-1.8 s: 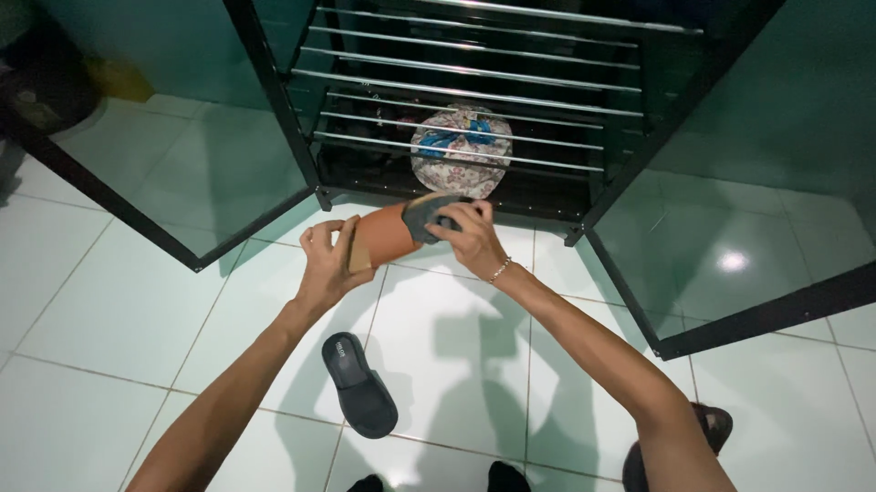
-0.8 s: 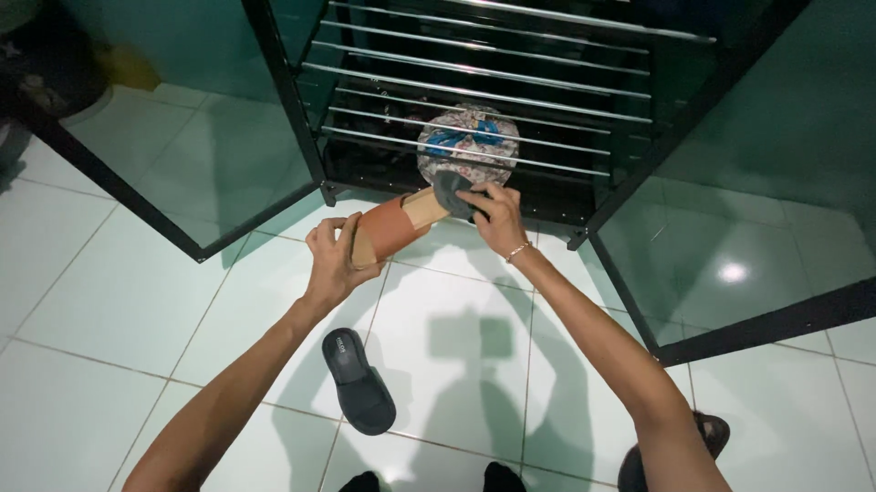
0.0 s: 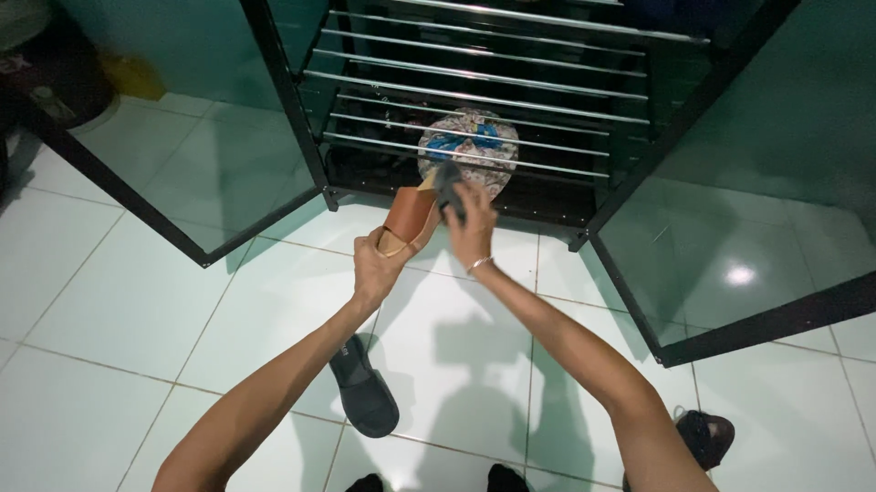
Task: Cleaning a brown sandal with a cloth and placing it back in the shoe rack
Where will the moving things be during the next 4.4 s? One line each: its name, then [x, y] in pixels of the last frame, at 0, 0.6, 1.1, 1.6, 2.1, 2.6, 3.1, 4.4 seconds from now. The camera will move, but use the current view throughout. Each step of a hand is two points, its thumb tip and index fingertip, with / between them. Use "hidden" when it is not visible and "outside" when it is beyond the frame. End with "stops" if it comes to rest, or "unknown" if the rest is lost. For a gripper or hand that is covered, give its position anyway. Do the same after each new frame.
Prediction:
brown slide sandal: [411, 217] [416, 207] [415, 210] [417, 256] [414, 259] [408, 237] [400, 228] [449, 247]
dark grey cloth: [449, 190] [433, 204] [398, 236] [399, 226] [408, 231] [473, 222] [441, 210] [457, 302]
left hand: [420, 243]/[397, 233] [423, 240]/[386, 218] [404, 261]/[376, 196] [380, 265]/[397, 238] [374, 273]/[398, 243] [381, 271]/[375, 223] [383, 267]/[367, 213] [434, 270]/[415, 244]
right hand: [449, 208]/[458, 185] [439, 228]/[434, 207] [407, 250]/[398, 231] [425, 237]/[402, 225] [434, 236]/[409, 225] [479, 216]/[466, 198] [458, 235]/[434, 214] [445, 284]/[450, 257]

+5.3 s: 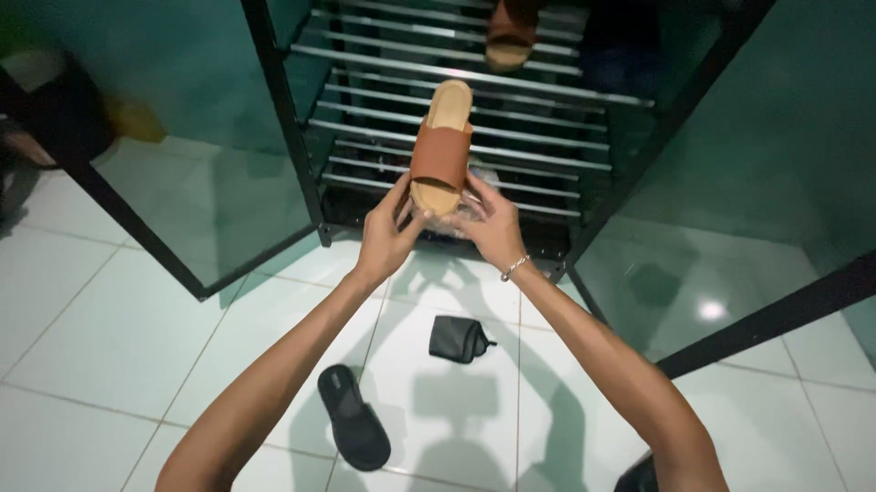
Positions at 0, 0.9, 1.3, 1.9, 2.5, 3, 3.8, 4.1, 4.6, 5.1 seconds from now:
brown slide sandal: [442, 150] [440, 56] [438, 52] [440, 63] [448, 74] stops
brown slide sandal: [512, 33] [512, 33] [512, 33] [475, 50] [483, 66] [481, 73] [484, 76] stops
left hand: [430, 213]/[410, 170] [432, 93]/[422, 63] [428, 75]/[422, 51] [452, 93]/[426, 57] [457, 106]/[429, 70] [451, 117]/[428, 59] [457, 112]/[424, 60] stops
right hand: [444, 220]/[464, 167] [442, 102]/[457, 74] [434, 73]/[452, 53] [469, 93]/[501, 63] [471, 107]/[503, 72] [476, 113]/[501, 78] [476, 109]/[504, 74] [473, 110]/[503, 81] [474, 108]/[496, 87] [475, 106]/[504, 78]

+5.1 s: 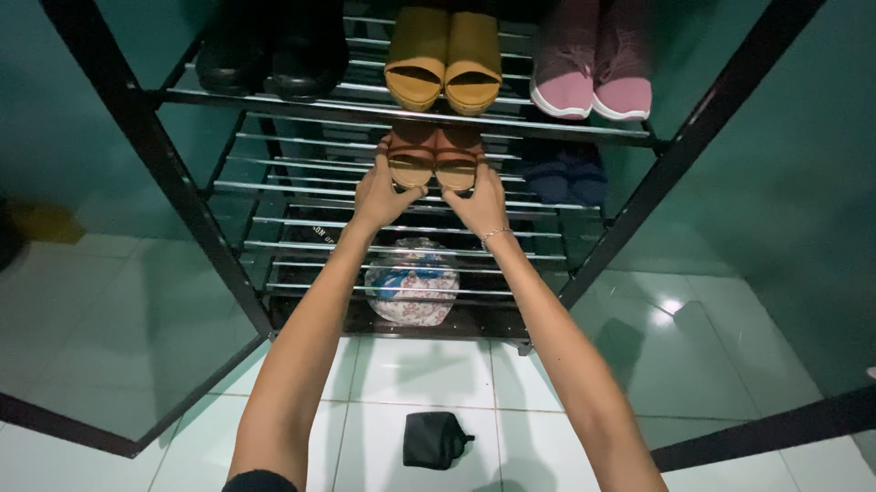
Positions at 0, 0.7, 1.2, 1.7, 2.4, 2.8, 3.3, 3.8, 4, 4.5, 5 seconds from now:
left hand: [425, 192]/[387, 139] [428, 108]/[402, 66] [437, 110]/[395, 46] [435, 110]/[393, 48] [415, 197]/[406, 164] [425, 197]/[392, 172] [421, 196]/[384, 172] [422, 198]/[388, 175] [422, 196]/[388, 173] [419, 199]/[393, 174] [405, 249]/[391, 219]
right hand: [444, 187]/[474, 153] [497, 102]/[511, 89] [459, 110]/[491, 73] [455, 111]/[491, 75] [460, 187]/[471, 168] [436, 200]/[476, 157] [438, 197]/[470, 163] [438, 199]/[467, 177] [439, 198]/[467, 175] [443, 203]/[471, 167] [481, 227]/[483, 221]

